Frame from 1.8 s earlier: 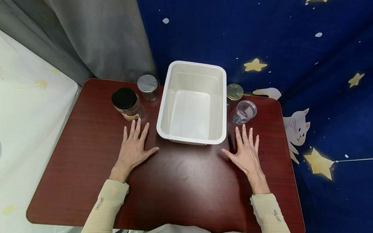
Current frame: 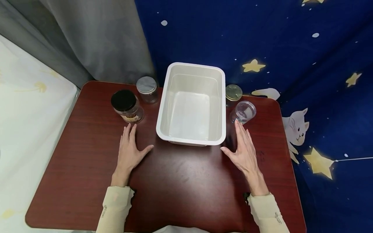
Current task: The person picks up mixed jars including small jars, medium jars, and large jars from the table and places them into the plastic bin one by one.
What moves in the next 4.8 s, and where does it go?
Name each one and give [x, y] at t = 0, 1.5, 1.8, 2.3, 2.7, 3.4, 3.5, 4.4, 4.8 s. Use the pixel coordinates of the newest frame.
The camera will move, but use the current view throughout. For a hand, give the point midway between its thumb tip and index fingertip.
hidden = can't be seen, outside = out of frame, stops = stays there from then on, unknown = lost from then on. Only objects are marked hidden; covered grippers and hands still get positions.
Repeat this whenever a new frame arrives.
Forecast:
left hand: [140, 136] [123, 124] [121, 118] [120, 115] [119, 109] [118, 104] [118, 102] [120, 96] [121, 97]
right hand: [226, 135] [217, 126] stops

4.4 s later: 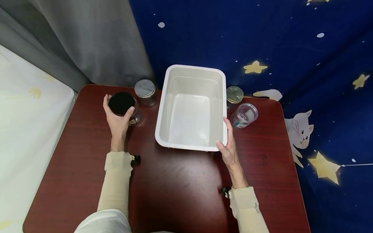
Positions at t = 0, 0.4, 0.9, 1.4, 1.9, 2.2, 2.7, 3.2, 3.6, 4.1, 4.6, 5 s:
clear labeled jar with black lid: [125, 109] [125, 109] [125, 109] [124, 110] [126, 111] [128, 113] [130, 110] [132, 102] [135, 92] [142, 80] [157, 71] [170, 71]
left hand: [117, 101] [118, 101] [118, 101] [117, 100] [117, 101] [121, 100] [124, 98] [129, 91] [131, 81] [142, 73] [156, 68] [171, 69]

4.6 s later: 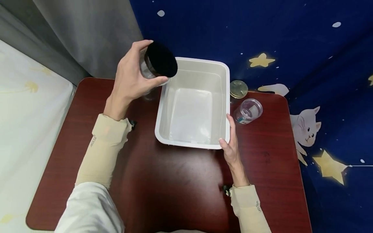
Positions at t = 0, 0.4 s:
clear labeled jar with black lid: [157, 65] [170, 65]
left hand: [156, 61] [171, 63]

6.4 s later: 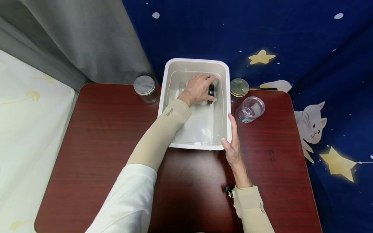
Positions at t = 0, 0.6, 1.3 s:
left hand: [214, 90] [214, 89] [215, 78]

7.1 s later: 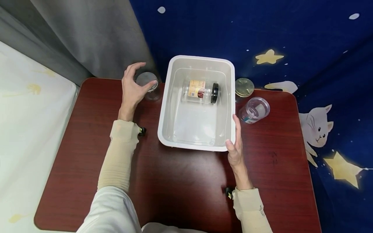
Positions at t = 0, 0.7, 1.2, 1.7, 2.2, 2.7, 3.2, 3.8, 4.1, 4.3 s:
left hand: [147, 72] [146, 77] [144, 80] stops

